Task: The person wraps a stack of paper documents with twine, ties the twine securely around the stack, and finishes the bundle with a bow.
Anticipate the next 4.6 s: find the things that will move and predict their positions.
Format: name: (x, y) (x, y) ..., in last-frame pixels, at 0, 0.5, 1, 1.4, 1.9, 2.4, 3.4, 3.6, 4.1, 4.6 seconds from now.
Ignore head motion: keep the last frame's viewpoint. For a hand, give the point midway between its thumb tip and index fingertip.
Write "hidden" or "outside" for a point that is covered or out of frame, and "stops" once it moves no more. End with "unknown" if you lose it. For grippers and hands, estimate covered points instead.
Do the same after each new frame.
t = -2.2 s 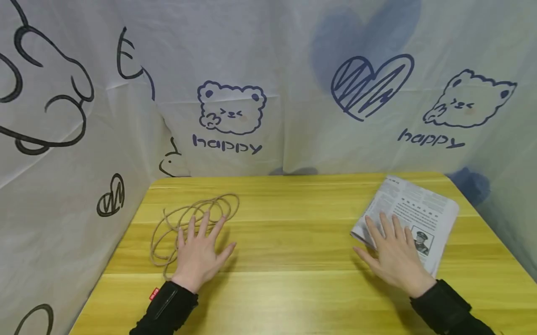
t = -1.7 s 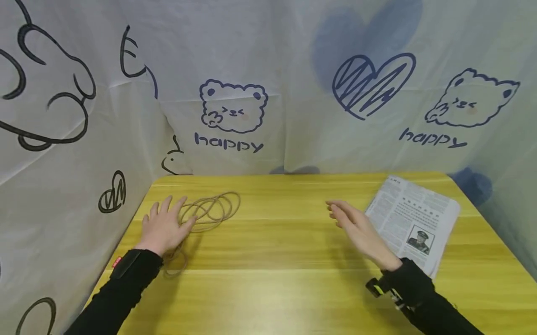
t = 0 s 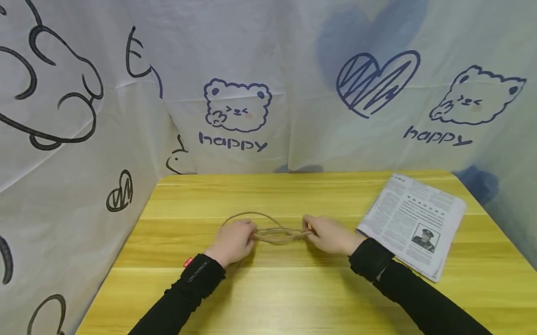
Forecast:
brown twine: (277, 233) (301, 218) (304, 227) (304, 227) (292, 235) (276, 226) (303, 231) (294, 232) (286, 228) (284, 226)
left hand: (252, 233) (200, 201) (215, 212) (285, 244) (260, 220) (181, 194) (205, 216) (236, 217) (249, 226) (201, 205)
right hand: (302, 229) (341, 186) unknown

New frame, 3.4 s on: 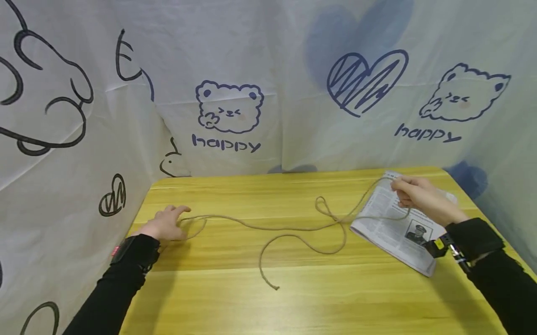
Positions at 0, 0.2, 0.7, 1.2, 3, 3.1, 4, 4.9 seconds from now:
brown twine: (298, 230) (289, 231) (281, 227) (279, 226) (282, 235) (282, 235) (290, 214) (289, 203)
left hand: (200, 218) (231, 218) (244, 227) (196, 207) (274, 231) (271, 233) (206, 202) (156, 209)
right hand: (386, 188) (368, 182) (319, 244) (359, 260) unknown

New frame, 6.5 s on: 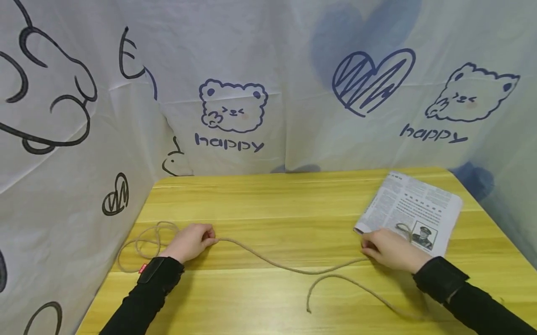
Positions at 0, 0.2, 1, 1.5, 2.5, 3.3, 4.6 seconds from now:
brown twine: (281, 266) (282, 265) (283, 260) (283, 260) (283, 260) (283, 260) (281, 300)
stack of folded newspapers: (411, 221) (411, 221) (411, 221) (411, 221) (371, 221) (357, 208) (282, 176)
left hand: (217, 238) (216, 237) (212, 229) (225, 220) (305, 217) (321, 209) (257, 183)
right hand: (355, 248) (362, 258) (366, 235) (348, 215) (397, 204) (383, 207) (331, 249)

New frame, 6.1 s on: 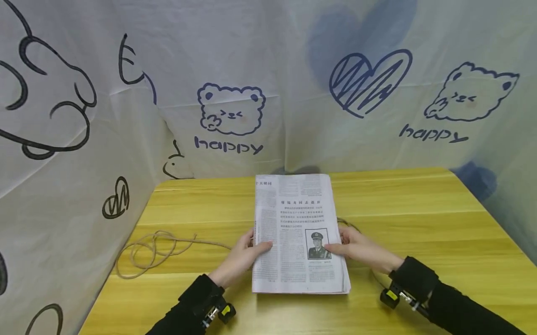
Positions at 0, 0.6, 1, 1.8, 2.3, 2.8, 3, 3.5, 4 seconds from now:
brown twine: (180, 248) (180, 248) (183, 247) (189, 248) (189, 248) (189, 248) (189, 248) (189, 248) (255, 244)
stack of folded newspapers: (298, 233) (288, 257) (288, 257) (299, 254) (302, 253) (306, 253) (303, 253) (309, 251) (309, 252)
left hand: (270, 231) (243, 246) (242, 250) (256, 246) (263, 239) (264, 238) (263, 237) (263, 237) (246, 236)
right hand: (317, 237) (328, 224) (340, 229) (340, 227) (331, 234) (338, 237) (337, 238) (338, 239) (350, 242)

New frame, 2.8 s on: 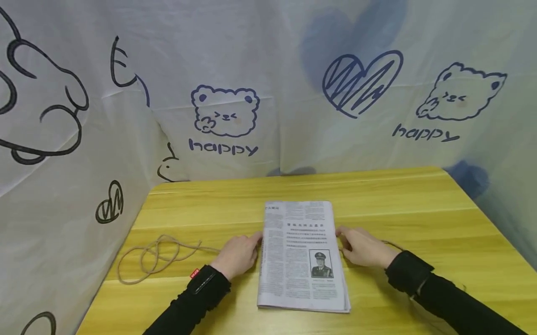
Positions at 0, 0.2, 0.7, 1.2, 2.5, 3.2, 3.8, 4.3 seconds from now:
brown twine: (185, 251) (185, 251) (185, 251) (251, 246) (252, 244) (322, 229) (304, 230) (299, 223)
left hand: (260, 239) (259, 238) (259, 239) (242, 237) (165, 241) (294, 195) (248, 215) (262, 232)
right hand: (333, 237) (333, 238) (334, 239) (346, 241) (392, 231) (369, 222) (314, 211) (329, 221)

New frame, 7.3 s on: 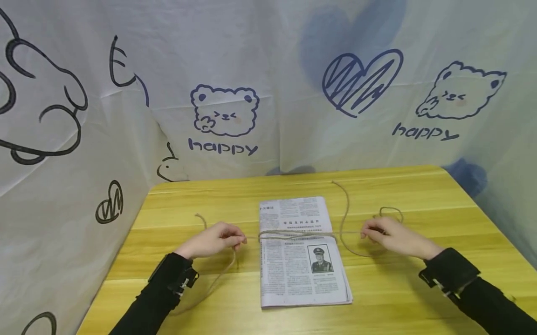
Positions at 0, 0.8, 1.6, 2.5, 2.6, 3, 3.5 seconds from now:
brown twine: (298, 234) (296, 232) (290, 226) (293, 226) (293, 226) (293, 226) (294, 231)
left hand: (243, 239) (215, 221) (186, 199) (206, 227) (219, 225) (255, 231) (256, 240)
right hand: (355, 230) (378, 227) (395, 194) (372, 235) (359, 233) (334, 236) (334, 244)

